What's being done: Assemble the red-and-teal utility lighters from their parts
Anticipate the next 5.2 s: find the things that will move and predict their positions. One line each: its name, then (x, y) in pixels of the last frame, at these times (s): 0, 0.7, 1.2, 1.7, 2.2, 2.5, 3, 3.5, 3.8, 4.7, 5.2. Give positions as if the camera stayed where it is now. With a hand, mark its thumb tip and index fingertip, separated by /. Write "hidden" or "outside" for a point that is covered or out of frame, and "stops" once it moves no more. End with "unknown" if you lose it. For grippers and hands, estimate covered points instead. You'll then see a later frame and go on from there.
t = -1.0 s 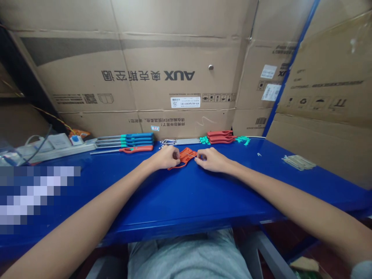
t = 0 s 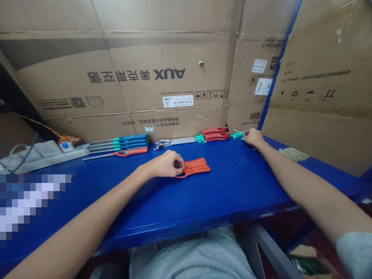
teal plastic trigger: (242, 135) (192, 147) (186, 152) (188, 159) (190, 154) (188, 156) (188, 157) (191, 155) (187, 152) (174, 146) (177, 145)
thin white-tipped rod: (211, 130) (186, 143) hidden hidden hidden hidden hidden hidden hidden (183, 148) (184, 146)
left hand: (178, 171)/(181, 174) (185, 158)/(185, 153) (186, 155)/(182, 157) (188, 159)/(183, 158) (190, 157)/(185, 158) (186, 156)/(182, 157) (185, 157)/(183, 157) (190, 158)/(187, 153) (188, 156)/(188, 153) (174, 142)/(174, 148) (178, 142)/(176, 147)
right hand: (243, 139)/(242, 136) (192, 145)/(189, 145) (184, 152)/(184, 151) (185, 154)/(186, 154) (188, 151)/(186, 152) (185, 153)/(185, 151) (185, 153)/(186, 150) (192, 155)/(185, 151) (190, 153)/(185, 151) (191, 153)/(192, 154) (190, 152)/(192, 154)

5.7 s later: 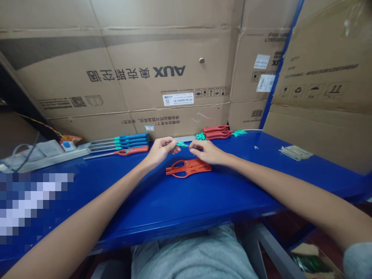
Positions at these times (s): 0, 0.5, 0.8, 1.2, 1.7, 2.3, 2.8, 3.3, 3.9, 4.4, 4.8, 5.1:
teal plastic trigger: (181, 144) (181, 143) (183, 147) (185, 152) (185, 160) (183, 168) (184, 169) (184, 171) stops
thin white-tipped rod: (186, 144) (188, 140) hidden hidden hidden hidden hidden hidden (188, 168) stops
left hand: (181, 142)/(179, 148) (180, 141)/(177, 148) (181, 145)/(179, 151) (181, 151)/(182, 153) (179, 162)/(180, 163) (177, 169)/(177, 172) (178, 169)/(179, 172) (179, 169)/(179, 172) (180, 171)/(178, 174) (176, 171)/(178, 173) (180, 169)/(179, 171) (181, 169)/(180, 170)
right hand: (191, 151)/(190, 153) (189, 150)/(190, 149) (189, 149)/(190, 150) (188, 148)/(193, 152) (185, 156)/(190, 159) (188, 166)/(189, 169) (189, 168)/(188, 171) (190, 169)/(189, 171) (192, 177)/(188, 172) stops

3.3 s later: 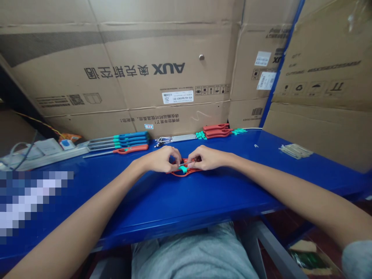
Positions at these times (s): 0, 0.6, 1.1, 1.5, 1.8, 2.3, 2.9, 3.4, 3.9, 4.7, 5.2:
thin white-tipped rod: hidden (187, 166) (186, 167) (186, 167) (186, 167) (186, 167) (186, 152) (188, 155) (188, 155) (188, 156) (192, 148)
left hand: (178, 168)/(178, 171) (179, 169)/(178, 172) (176, 169)/(177, 172) (180, 168)/(179, 169) (181, 168)/(179, 168) (180, 168)/(178, 168) (169, 152)/(170, 151) (160, 151)/(159, 146) (160, 151)/(160, 149) (161, 151)/(161, 149) (161, 140)/(158, 143)
right hand: (189, 168)/(189, 170) (191, 176)/(188, 170) (192, 176)/(188, 170) (191, 176)/(188, 171) (191, 176)/(189, 171) (191, 176)/(188, 171) (190, 158)/(192, 158) (193, 154)/(198, 157) (193, 154)/(201, 156) (194, 155)/(201, 156) (200, 150)/(200, 148)

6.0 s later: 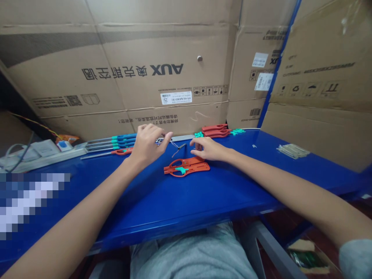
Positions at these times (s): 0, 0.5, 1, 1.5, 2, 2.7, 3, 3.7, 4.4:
metal lighter tube with wires: (171, 143) (178, 141) (180, 145) (183, 143) (182, 144) (177, 141) (175, 142) (174, 151) (162, 167)
left hand: (171, 134)/(165, 139) (173, 140)/(174, 143) (182, 148)/(181, 148) (179, 148)/(180, 149) (180, 149)/(179, 151) (175, 147)/(175, 149) (172, 147)/(172, 150) (173, 154)/(174, 153) (164, 168)/(164, 169)
right hand: (192, 152)/(189, 148) (186, 148)/(184, 147) (186, 146)/(183, 144) (188, 145)/(187, 142) (189, 144)/(188, 141) (193, 150)/(189, 151) (198, 143)/(197, 137) (193, 144)/(194, 143) (189, 164)/(190, 163)

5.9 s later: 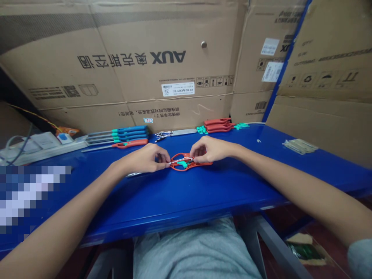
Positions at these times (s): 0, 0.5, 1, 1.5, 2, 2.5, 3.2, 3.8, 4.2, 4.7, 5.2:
left hand: (171, 166)/(170, 166) (171, 165)/(170, 166) (171, 166)/(171, 166) (171, 166)/(171, 166) (170, 165)/(172, 164) (165, 166)/(171, 165) (186, 164)/(183, 162) (186, 164)/(186, 162) stops

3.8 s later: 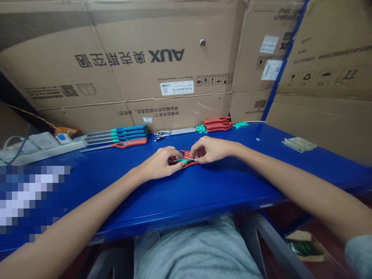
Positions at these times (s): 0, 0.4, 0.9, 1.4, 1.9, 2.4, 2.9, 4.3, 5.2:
right hand: (200, 162)/(192, 162) (197, 163)/(191, 162) (195, 161)/(194, 163) (194, 161)/(193, 163) (193, 161)/(193, 163) (193, 160)/(193, 163) (193, 161)/(194, 163) stops

